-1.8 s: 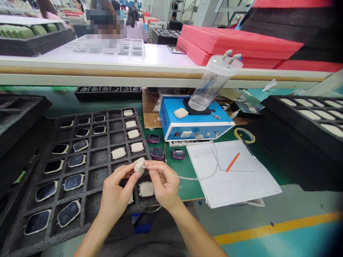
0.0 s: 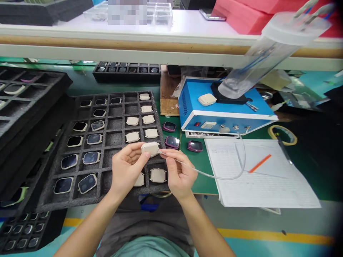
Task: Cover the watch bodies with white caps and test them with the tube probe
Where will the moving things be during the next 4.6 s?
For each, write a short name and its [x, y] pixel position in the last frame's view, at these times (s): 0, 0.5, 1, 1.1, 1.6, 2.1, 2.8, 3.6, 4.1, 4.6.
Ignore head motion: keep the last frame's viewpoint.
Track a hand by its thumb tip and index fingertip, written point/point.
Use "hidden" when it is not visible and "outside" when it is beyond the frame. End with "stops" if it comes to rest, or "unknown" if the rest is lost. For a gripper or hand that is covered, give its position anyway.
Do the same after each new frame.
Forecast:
left hand: [152, 152]/[146, 145] [153, 153]/[147, 146] [153, 153]/[147, 146] [153, 153]/[147, 147] [154, 155]/[148, 148] [154, 153]/[146, 147] [154, 154]/[147, 148] [154, 153]/[146, 147] [153, 154]/[146, 147] [146, 145]/[143, 135]

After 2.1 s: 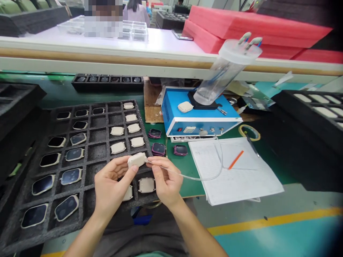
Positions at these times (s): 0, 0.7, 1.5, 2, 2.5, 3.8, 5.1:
watch body with white cap: [137, 160] [135, 162] [136, 160] [136, 160] [134, 160] [115, 119] [115, 119]
watch body with white cap: [99, 111] [99, 111] [99, 111] [99, 111] [99, 111] [117, 132] [137, 161]
left hand: [140, 165]/[133, 159] [140, 167]/[133, 160] [140, 165]/[132, 159] [139, 166]/[132, 159] [131, 158]/[128, 147] [119, 131]/[119, 128] [142, 164]/[134, 157]

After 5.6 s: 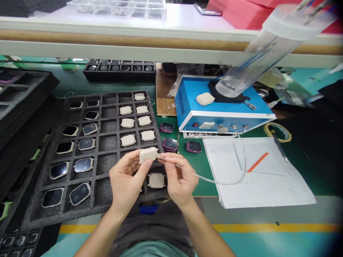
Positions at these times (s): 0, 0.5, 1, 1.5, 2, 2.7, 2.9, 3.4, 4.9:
clear tube probe: [217, 183] [217, 183] [218, 180] [218, 181] [218, 181] [218, 180] [225, 188] [223, 187] [215, 186]
watch body with white cap: [148, 155] [148, 156] [150, 153] [149, 154] [149, 154] [149, 154] [139, 138] [125, 99] [125, 99]
watch body with white cap: [80, 193] [80, 193] [80, 193] [80, 193] [80, 193] [80, 193] [80, 193] hidden [149, 158]
left hand: [152, 159]/[145, 151] [153, 160]/[146, 152] [153, 159]/[144, 150] [153, 159]/[145, 151] [152, 159]/[144, 151] [151, 160]/[142, 153] [140, 136]/[135, 128] [111, 101]/[109, 95] [152, 167]/[150, 156]
right hand: [167, 164]/[163, 161] [167, 164]/[163, 160] [166, 162]/[162, 158] [166, 163]/[161, 160] [165, 162]/[161, 159] [166, 163]/[161, 160] [167, 166]/[164, 163] [164, 167]/[159, 165] [163, 168]/[157, 166]

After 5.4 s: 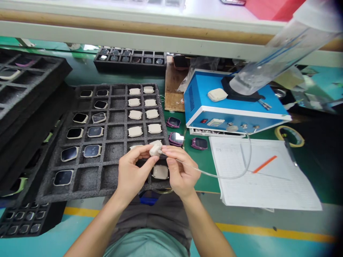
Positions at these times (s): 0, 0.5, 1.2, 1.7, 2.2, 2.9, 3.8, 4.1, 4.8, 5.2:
clear tube probe: [221, 177] [220, 177] [223, 174] [224, 173] [224, 172] [224, 172] [232, 189] [230, 187] [227, 177] [224, 176]
watch body with white cap: [155, 148] [156, 148] [158, 146] [157, 146] [158, 146] [156, 146] [109, 183] [110, 178] stops
watch body with white cap: [92, 151] [92, 151] [92, 151] [92, 151] [92, 151] [92, 151] [92, 151] [109, 150] [157, 150] [157, 150]
left hand: [159, 156]/[157, 147] [158, 156]/[157, 146] [159, 154]/[156, 144] [160, 154]/[155, 144] [160, 153]/[155, 144] [158, 153]/[154, 143] [102, 172]/[113, 168] [93, 155]/[99, 149] [160, 156]/[157, 147] [160, 157]/[157, 148]
right hand: [169, 158]/[164, 155] [169, 158]/[164, 155] [170, 155]/[165, 153] [171, 154]/[164, 152] [170, 154]/[164, 152] [169, 154]/[164, 151] [174, 162]/[170, 159] [173, 160]/[171, 156] [170, 157]/[166, 154] [170, 157]/[166, 154]

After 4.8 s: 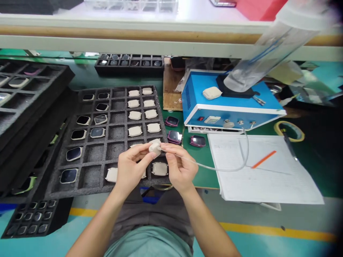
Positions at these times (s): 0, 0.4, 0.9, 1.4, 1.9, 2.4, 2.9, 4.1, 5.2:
watch body with white cap: [155, 147] [155, 147] [154, 146] [155, 145] [155, 146] [155, 145] [155, 145] [115, 153] [116, 147]
watch body with white cap: [98, 132] [98, 132] [98, 132] [98, 132] [98, 132] [98, 132] [98, 132] [98, 132] [156, 146]
left hand: [158, 153]/[155, 144] [158, 154]/[156, 146] [157, 152]/[154, 145] [158, 151]/[153, 144] [157, 152]/[153, 143] [157, 152]/[153, 143] [158, 152]/[153, 144] [111, 148]/[120, 142] [156, 151]/[156, 143]

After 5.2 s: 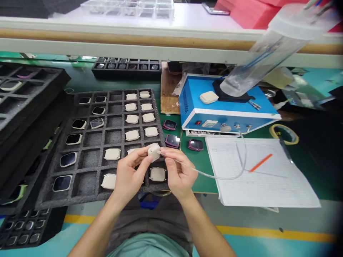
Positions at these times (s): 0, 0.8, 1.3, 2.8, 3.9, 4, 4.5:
clear tube probe: [218, 178] [217, 178] [217, 175] [218, 175] [216, 175] [217, 177] [220, 184]
watch body with white cap: [154, 151] [154, 151] [154, 150] [153, 150] [152, 151] [153, 151] [113, 142]
left hand: [154, 157]/[154, 149] [155, 157]/[156, 150] [154, 156]/[153, 148] [154, 156]/[153, 148] [155, 157]/[154, 149] [150, 156]/[152, 149] [103, 132]/[110, 127]

